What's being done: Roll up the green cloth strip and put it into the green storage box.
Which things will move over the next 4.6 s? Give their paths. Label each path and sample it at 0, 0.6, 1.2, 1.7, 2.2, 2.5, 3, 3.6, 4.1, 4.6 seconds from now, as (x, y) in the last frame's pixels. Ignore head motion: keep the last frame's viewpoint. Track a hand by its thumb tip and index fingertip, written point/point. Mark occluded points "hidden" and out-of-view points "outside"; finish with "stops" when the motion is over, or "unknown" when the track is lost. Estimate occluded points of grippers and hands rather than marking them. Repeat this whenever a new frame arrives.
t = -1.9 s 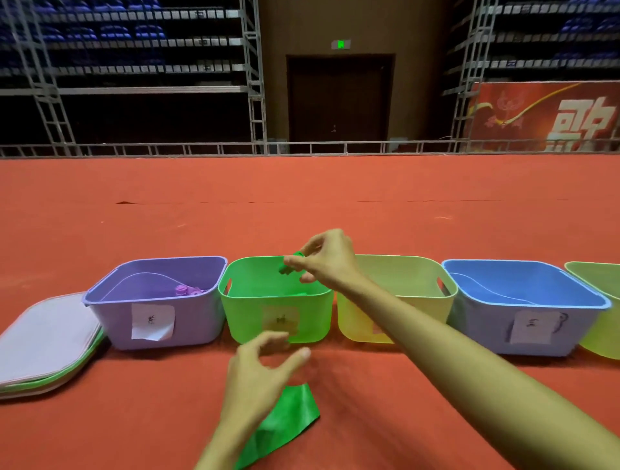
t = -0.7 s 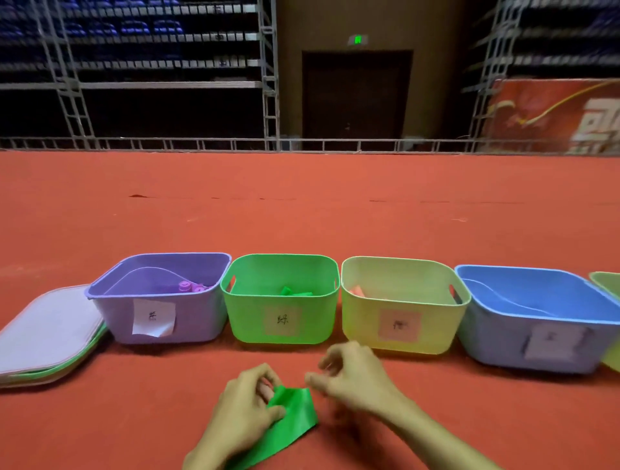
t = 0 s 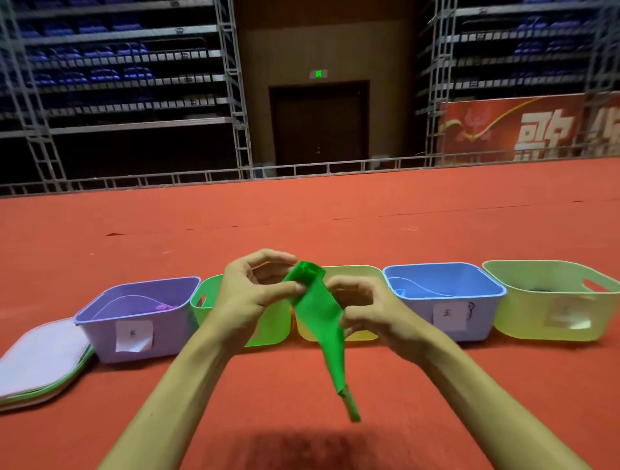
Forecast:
green cloth strip: (322, 320) (396, 337) (318, 378) (328, 359) (329, 354) (330, 346) (333, 353) (331, 354) (332, 335) (331, 352)
left hand: (309, 294)/(296, 267) (336, 288)/(334, 258) (349, 292)/(340, 286) (331, 268)/(337, 275) (325, 247)/(337, 268) (325, 247)/(334, 265) (325, 262)/(334, 250) (333, 268)/(334, 255) (332, 260)/(334, 256) (335, 270)/(335, 260)
right hand: (339, 319)/(316, 302) (356, 257)/(361, 259) (339, 265)/(338, 260) (341, 256)/(339, 272) (341, 246)/(342, 272) (345, 245)/(341, 259) (347, 256)/(341, 248) (340, 247)/(343, 258) (350, 253)/(348, 255) (351, 270)/(351, 259)

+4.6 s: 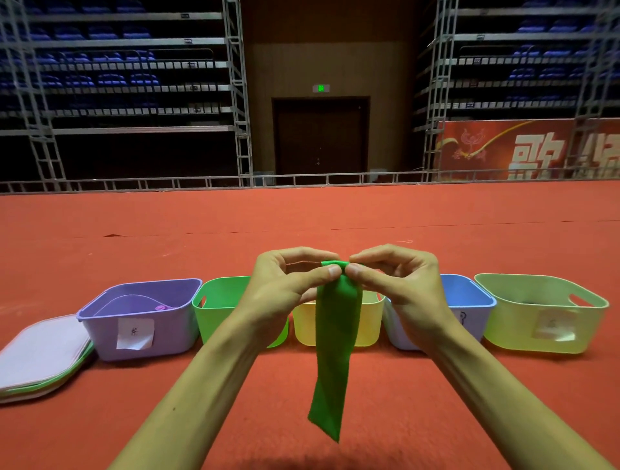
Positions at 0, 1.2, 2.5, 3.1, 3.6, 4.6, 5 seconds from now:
green cloth strip: (335, 341) (346, 336) (352, 335) (342, 328) (344, 325) (351, 310) (349, 308)
left hand: (337, 272)/(337, 263) (341, 285)/(341, 266) (342, 288)/(338, 271) (347, 286)/(346, 273) (343, 282)/(347, 279) (349, 291)/(351, 279) (349, 288)/(349, 279)
right hand: (352, 273)/(352, 263) (357, 268)/(353, 274) (357, 276)/(350, 282) (358, 269)/(352, 281) (358, 289)/(356, 272) (365, 279)/(362, 280) (364, 283)/(361, 277)

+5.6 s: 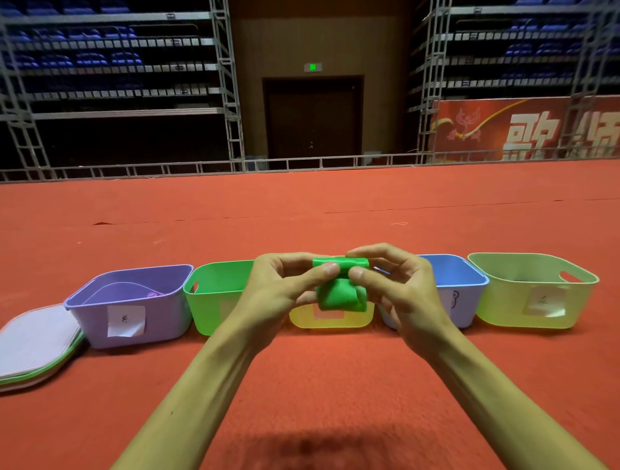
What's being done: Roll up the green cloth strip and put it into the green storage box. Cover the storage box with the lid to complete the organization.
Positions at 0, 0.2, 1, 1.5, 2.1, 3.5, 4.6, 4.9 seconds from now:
green cloth strip: (342, 285) (338, 283) (322, 277) (257, 274) (223, 293) hidden hidden hidden
lavender plastic lid: (36, 341) (36, 341) (36, 341) (36, 341) (36, 341) (95, 251) (117, 279) (116, 278)
green plastic lid: (48, 368) (48, 368) (48, 368) (48, 368) (48, 368) (48, 368) (48, 368) (36, 345)
left hand: (336, 269)/(341, 266) (334, 275)/(335, 258) (324, 294)/(321, 270) (254, 283)/(251, 267) (122, 295)/(120, 295) (46, 276)/(48, 267) (70, 295)/(73, 290) (70, 366)/(55, 362)
right hand: (351, 269)/(350, 257) (352, 263)/(345, 267) (336, 277)/(332, 276) (265, 278)/(267, 274) (217, 295)/(223, 278) (157, 217)/(156, 242) (175, 275)/(191, 278) (190, 245)/(201, 271)

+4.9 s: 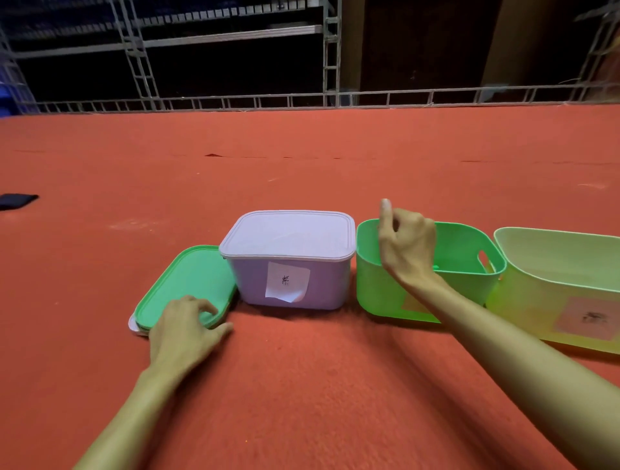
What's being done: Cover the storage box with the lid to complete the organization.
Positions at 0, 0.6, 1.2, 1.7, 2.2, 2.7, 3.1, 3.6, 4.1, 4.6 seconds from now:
green plastic lid: (187, 287) (183, 294) (205, 347) (239, 350) (273, 361) (426, 384) (450, 400) (434, 250) (422, 240) (414, 246)
brown plastic lid: hidden (182, 343) (210, 415) (263, 416) (276, 422) (436, 448) (441, 424) (446, 395) stops
lavender plastic lid: (134, 324) (134, 324) (134, 324) (134, 324) (205, 332) (349, 346) (430, 375) stops
left hand: (230, 327)/(214, 319) (170, 313)/(144, 327) (203, 380)/(167, 387) (219, 358)/(203, 401) (173, 351)/(187, 344) (353, 372)/(338, 373) outside/(386, 443) (369, 213)/(372, 196) (438, 284)/(418, 240) (421, 270)/(404, 248)
right hand: (386, 198)/(393, 237) (440, 237)/(426, 274) (240, 329)/(266, 325) (290, 352)/(303, 353) (348, 337)/(345, 336) (494, 347)/(495, 342) outside/(556, 435) (541, 221)/(538, 228) (478, 219)/(483, 225) (429, 218)/(437, 227)

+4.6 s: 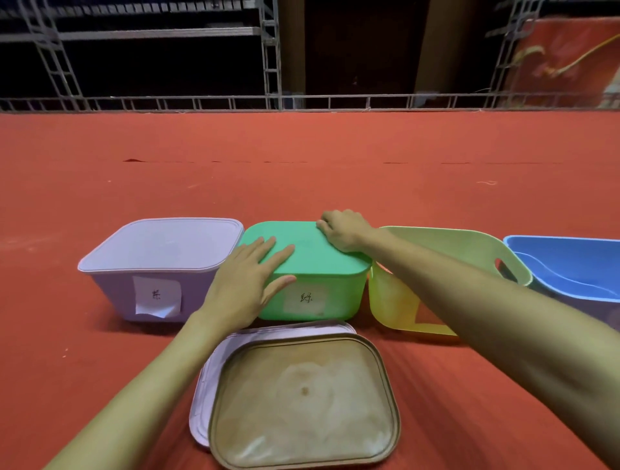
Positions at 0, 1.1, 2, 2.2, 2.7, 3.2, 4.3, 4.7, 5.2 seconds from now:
green plastic lid: (305, 248) (268, 244) stops
brown plastic lid: (304, 400) (472, 283) (435, 251) (424, 253) (430, 255) (437, 257) stops
lavender plastic lid: (206, 388) (206, 388) (206, 388) (206, 388) (206, 388) (206, 388) outside outside (618, 268)
left hand: (291, 275)/(286, 252) (474, 295)/(460, 217) (444, 289)/(466, 261) (430, 294)/(452, 265) (434, 293)/(452, 265) (325, 457)/(315, 423) outside outside outside
right hand: (318, 220)/(329, 228) (548, 234)/(531, 231) (446, 218)/(454, 234) (437, 221)/(452, 238) (441, 225)/(445, 240) (397, 368)/(406, 359) outside outside/(613, 237) (598, 233)/(587, 238)

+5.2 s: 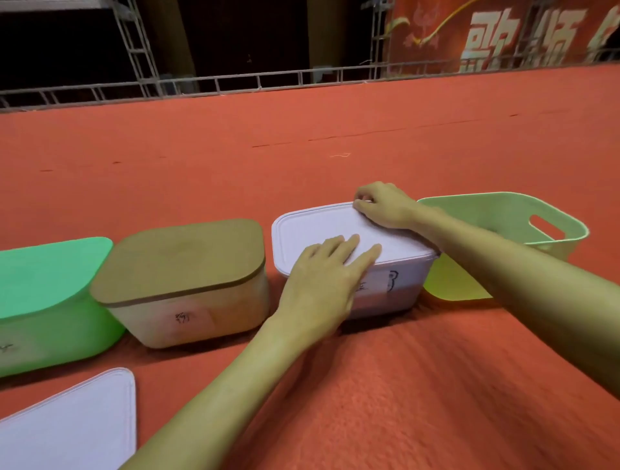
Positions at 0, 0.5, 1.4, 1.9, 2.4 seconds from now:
lavender plastic lid: (70, 431) (70, 431) (117, 450) (526, 238) (490, 217)
left hand: (352, 275)/(368, 247) (352, 279)/(373, 245) outside (556, 345)/(549, 236) (486, 267)/(522, 217)
right hand: (358, 201)/(355, 206) (359, 202)/(369, 214) outside (593, 171)/(601, 172) (500, 179)/(511, 185)

